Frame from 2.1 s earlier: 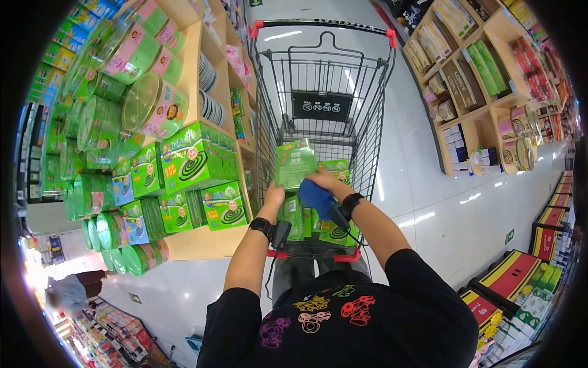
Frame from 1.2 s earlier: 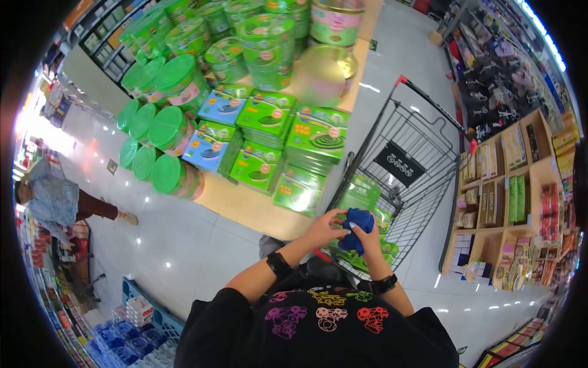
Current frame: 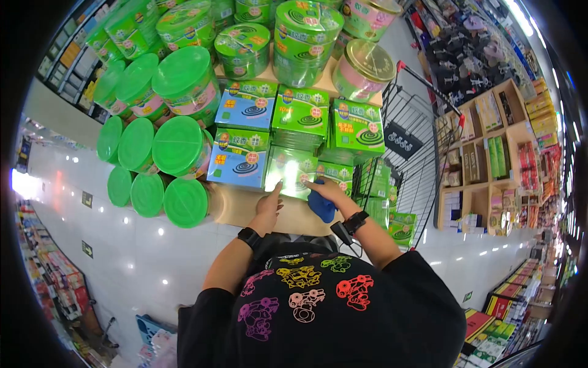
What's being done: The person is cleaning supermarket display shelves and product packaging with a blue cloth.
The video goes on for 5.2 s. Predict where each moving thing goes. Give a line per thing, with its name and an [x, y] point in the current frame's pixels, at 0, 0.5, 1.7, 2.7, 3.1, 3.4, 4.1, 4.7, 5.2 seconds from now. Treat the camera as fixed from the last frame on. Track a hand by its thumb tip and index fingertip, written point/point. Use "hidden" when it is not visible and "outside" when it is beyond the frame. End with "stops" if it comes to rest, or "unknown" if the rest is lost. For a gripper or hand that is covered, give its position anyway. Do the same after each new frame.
blue cloth: [322, 204] [333, 227] [386, 207] [441, 193] [456, 197] [462, 204] [459, 215] [450, 192] [442, 191]
green mosquito coil box: [291, 173] [313, 186] [354, 195] [407, 190] [411, 175] [413, 184] [411, 180] [409, 200] [406, 197]
left hand: [281, 185]/[279, 197] [301, 193]/[298, 195] [341, 199]/[349, 182] [406, 174]/[409, 168] [405, 159]/[411, 158] [408, 160]/[416, 165] [410, 161]/[419, 163] [427, 171]/[430, 174] [422, 170]/[426, 171]
right hand: [306, 184]/[317, 185] [327, 205]/[323, 202] [378, 207]/[387, 197] [435, 187]/[447, 182] [454, 194]/[462, 191] [463, 195]/[466, 193] [459, 207]/[463, 204] [449, 184]/[457, 184] [441, 185]/[448, 184]

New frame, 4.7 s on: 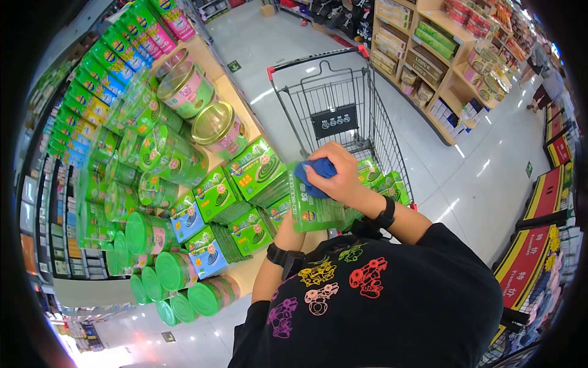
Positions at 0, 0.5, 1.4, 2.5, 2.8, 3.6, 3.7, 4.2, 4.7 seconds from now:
blue cloth: [316, 175] [311, 179] [342, 167] [386, 216] [393, 215] [398, 208] [396, 209] [396, 208] [390, 178]
green mosquito coil box: [317, 199] [312, 199] [308, 198] [367, 181] [374, 179] [368, 193] [365, 196] [350, 203] [350, 203]
left hand: [308, 162]/[323, 155] [302, 167]/[317, 157] [298, 171]/[314, 159] [347, 181]/[362, 186] [357, 179]/[372, 188] [384, 182]/[393, 191] [381, 188]/[389, 196] [379, 173]/[381, 179] [278, 146]/[316, 114]
right hand: [310, 168]/[315, 160] [306, 175]/[312, 167] [339, 155]/[344, 148] [381, 188]/[375, 195] [385, 191]/[390, 194] [391, 198]/[392, 197] [390, 200]/[391, 199] [390, 200]/[389, 198] [371, 158]/[374, 163]

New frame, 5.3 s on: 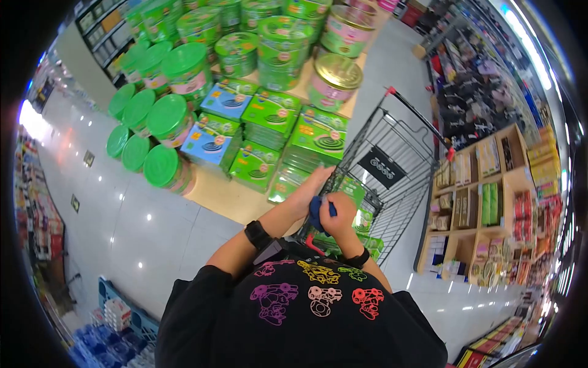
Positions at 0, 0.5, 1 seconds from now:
blue cloth: [318, 213] [267, 204] [238, 190]
left hand: [321, 167]/[334, 168] [204, 166]/[212, 172] [204, 156]/[206, 166]
right hand: [322, 200]/[326, 198] [255, 169]/[253, 181] [222, 155]/[230, 170]

